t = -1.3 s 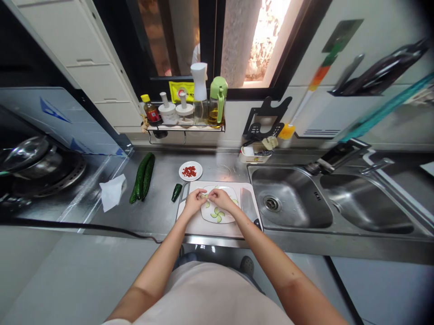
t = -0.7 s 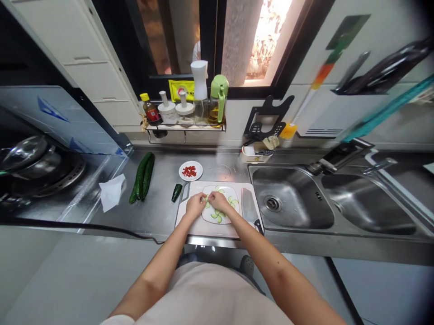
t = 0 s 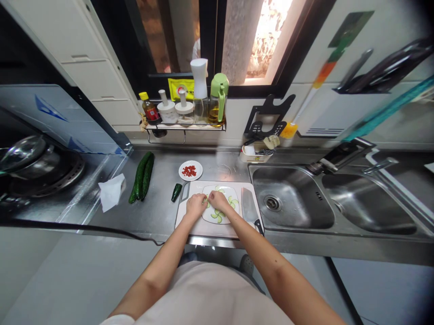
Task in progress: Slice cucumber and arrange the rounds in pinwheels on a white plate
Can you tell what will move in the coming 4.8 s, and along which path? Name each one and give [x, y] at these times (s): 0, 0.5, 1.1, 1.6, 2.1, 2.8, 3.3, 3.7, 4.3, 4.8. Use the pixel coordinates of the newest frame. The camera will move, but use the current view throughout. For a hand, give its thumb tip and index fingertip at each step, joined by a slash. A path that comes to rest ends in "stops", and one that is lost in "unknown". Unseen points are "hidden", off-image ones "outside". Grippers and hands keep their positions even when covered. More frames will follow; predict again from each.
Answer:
left hand: [205, 202]/[206, 199] [205, 201]/[205, 200] [206, 199]/[203, 197] [206, 199]/[203, 197] [207, 199]/[203, 197] [206, 199]/[202, 195] [206, 199]/[202, 195] [206, 198]/[202, 195] [191, 182]/[190, 181] [183, 173]/[183, 171]
right hand: [210, 199]/[209, 199] [210, 199]/[210, 198] [212, 198]/[212, 198] [212, 199]/[212, 198] [214, 199]/[214, 198] [221, 197]/[220, 196] [216, 204]/[214, 203] [217, 201]/[215, 197] [233, 201]/[230, 200] [232, 204]/[230, 203]

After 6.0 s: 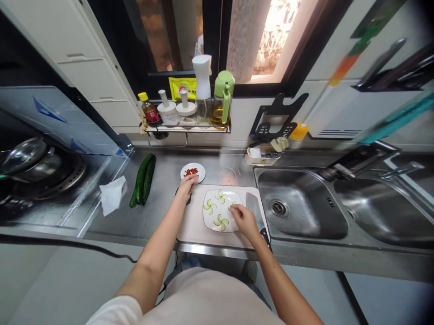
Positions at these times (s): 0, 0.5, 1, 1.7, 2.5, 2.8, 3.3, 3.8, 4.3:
small red chili piece: [197, 177] [219, 187] [221, 188] [216, 190] [220, 195] stops
left hand: [199, 176]/[198, 176] [220, 190]/[217, 187] [220, 191]/[218, 189] [216, 191]/[214, 189] [218, 195]/[219, 193] [219, 195]/[219, 194] [220, 195]/[219, 194] [220, 195]/[219, 194] [216, 191]/[217, 190]
right hand: [233, 209]/[230, 209] [224, 190]/[222, 191] [222, 191]/[221, 191] [229, 193]/[227, 194] [225, 196]/[224, 197] stops

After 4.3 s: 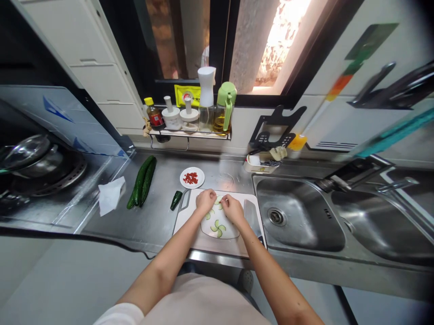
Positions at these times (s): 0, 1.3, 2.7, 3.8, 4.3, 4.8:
small red chili piece: hidden [186, 179] [222, 194] [228, 210] [232, 214] [233, 215]
left hand: [214, 196]/[215, 195] [186, 180]/[185, 180] [224, 196]/[218, 191] [227, 212]/[227, 209] [229, 214]/[229, 212] [231, 214]/[230, 213]
right hand: [223, 201]/[222, 201] [235, 211]/[234, 214] [232, 199]/[230, 201] [237, 212]/[236, 214] stops

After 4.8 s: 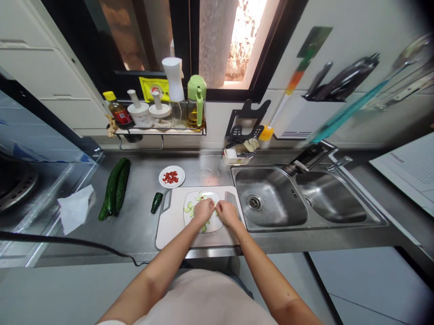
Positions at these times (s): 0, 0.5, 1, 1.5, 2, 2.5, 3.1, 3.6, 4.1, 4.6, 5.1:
small red chili piece: hidden hidden hidden hidden hidden hidden hidden [164, 177] [165, 174] [184, 181] [198, 193]
left hand: [214, 206]/[213, 206] [214, 207]/[213, 206] [214, 207]/[213, 206] [208, 202]/[207, 201] [192, 192]/[192, 191] [161, 178]/[162, 177] [163, 177]/[164, 178] [164, 178]/[164, 178] [167, 173]/[165, 173] [186, 182]/[183, 178] [199, 198]/[198, 192]
right hand: [218, 207]/[218, 208] [220, 205]/[218, 205] [219, 206]/[218, 206] [217, 206]/[217, 207] [210, 211]/[210, 214] [211, 211]/[211, 214] [213, 212]/[214, 215] [214, 213]/[214, 216] [211, 213]/[212, 216] [208, 202]/[208, 204] [203, 196]/[202, 197]

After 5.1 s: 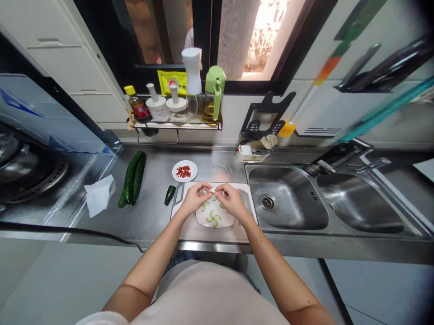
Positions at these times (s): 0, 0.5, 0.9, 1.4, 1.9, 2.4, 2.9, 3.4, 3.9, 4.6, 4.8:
small red chili piece: [212, 190] [213, 199] [210, 210] [212, 216] stops
left hand: [213, 194]/[211, 188] [215, 203]/[214, 197] [208, 213]/[210, 209] [210, 217]/[212, 214] [211, 216]/[213, 214] [210, 214]/[211, 211] [210, 216]/[212, 214] [212, 211]/[212, 209] [203, 197]/[202, 195] [179, 177]/[180, 176] [179, 177]/[180, 176]
right hand: [217, 192]/[215, 193] [216, 203]/[216, 204] [218, 216]/[217, 219] [217, 216]/[217, 220] [217, 216]/[217, 219] [221, 214]/[220, 215] [216, 215]/[216, 218] [224, 209]/[223, 212] [226, 210]/[225, 214] [227, 211]/[227, 215] [229, 211]/[228, 215]

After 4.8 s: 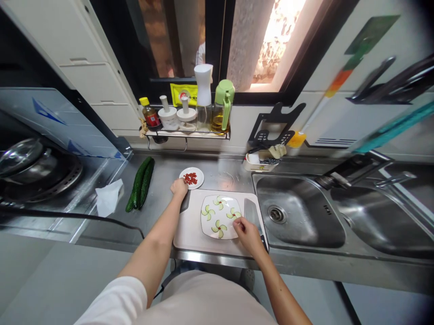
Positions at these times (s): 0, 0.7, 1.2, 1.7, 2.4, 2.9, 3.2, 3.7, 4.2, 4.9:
small red chili piece: [186, 181] [190, 178] [198, 183] [207, 193] [209, 197] [203, 200] [202, 204] [205, 208] stops
left hand: [185, 184]/[187, 183] [191, 178]/[191, 179] [200, 183]/[197, 181] [208, 195]/[205, 189] [211, 202]/[211, 194] [204, 202]/[203, 197] [202, 207]/[202, 203] [204, 209]/[204, 206] stops
right hand: [235, 223]/[234, 227] [233, 222]/[232, 226] [229, 217]/[229, 221] [216, 197]/[215, 198] [213, 201]/[213, 203] [215, 203]/[214, 204] [212, 208]/[211, 209] stops

